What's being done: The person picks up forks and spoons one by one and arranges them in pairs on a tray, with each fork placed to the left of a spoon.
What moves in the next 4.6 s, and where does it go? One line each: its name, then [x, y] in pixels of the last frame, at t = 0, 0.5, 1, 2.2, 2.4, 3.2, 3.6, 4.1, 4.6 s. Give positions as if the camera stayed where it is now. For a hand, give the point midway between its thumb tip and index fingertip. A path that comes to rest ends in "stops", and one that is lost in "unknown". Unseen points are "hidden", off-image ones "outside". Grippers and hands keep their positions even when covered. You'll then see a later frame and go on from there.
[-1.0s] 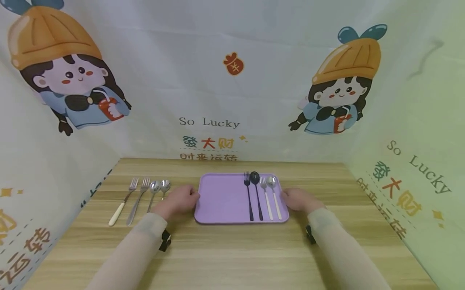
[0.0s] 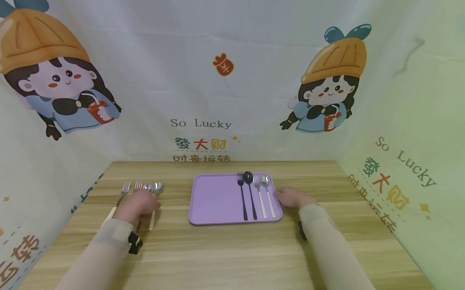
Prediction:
spoon with cream handle: [154, 209] [155, 205] [158, 202] [172, 200] [180, 195] [214, 197] [220, 198] [228, 197] [231, 197]
left hand: [153, 203] [154, 204] [157, 203] [170, 201] [179, 196] [210, 199] [215, 199] [221, 198] [224, 198]

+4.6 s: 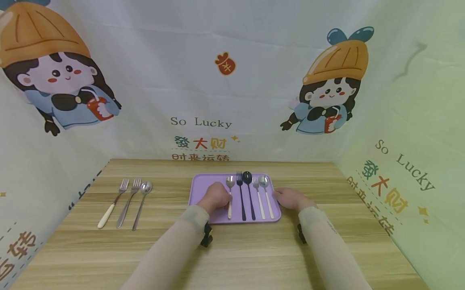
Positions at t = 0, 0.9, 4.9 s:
left hand: [223, 197] [207, 188] unknown

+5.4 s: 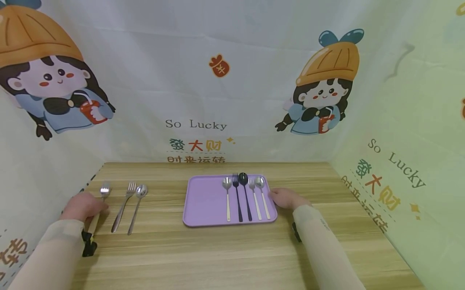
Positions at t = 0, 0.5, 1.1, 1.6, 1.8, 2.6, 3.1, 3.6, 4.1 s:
fork with cream handle: hidden [104, 199] [134, 180] [167, 177] [178, 180] [209, 195] [215, 199] [218, 200] [219, 200]

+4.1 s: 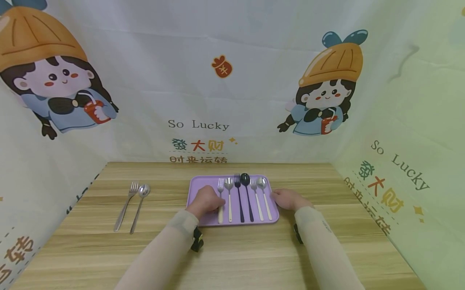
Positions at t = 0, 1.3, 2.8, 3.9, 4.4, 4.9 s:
left hand: [215, 200] [166, 191] [141, 204] stops

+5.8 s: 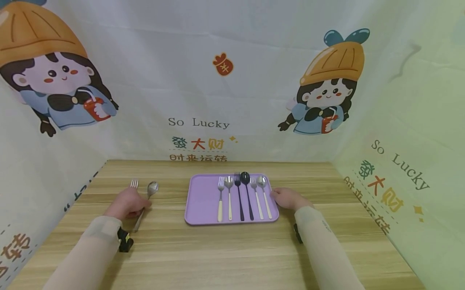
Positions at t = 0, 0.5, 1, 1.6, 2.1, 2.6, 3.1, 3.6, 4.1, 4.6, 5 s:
all-steel spoon: [145, 205] [161, 199] [184, 195] [199, 201] [206, 200] [209, 199] stops
left hand: [148, 203] [160, 196] [180, 192] [195, 197] [200, 197] [203, 199] [205, 199] [196, 193] [172, 190] [143, 192] [128, 199]

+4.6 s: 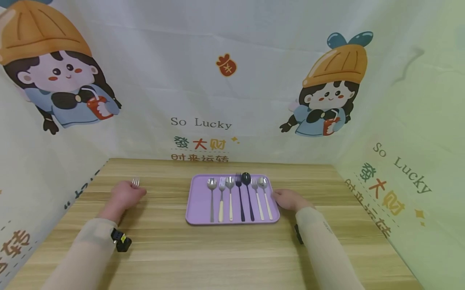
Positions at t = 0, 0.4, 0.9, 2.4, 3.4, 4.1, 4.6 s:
all-steel fork: [128, 201] [128, 201] [128, 201] [130, 202] [165, 195] [188, 199] [196, 200]
left hand: [144, 191] [130, 198] [129, 201] [132, 201] [163, 193] [188, 195] [195, 197]

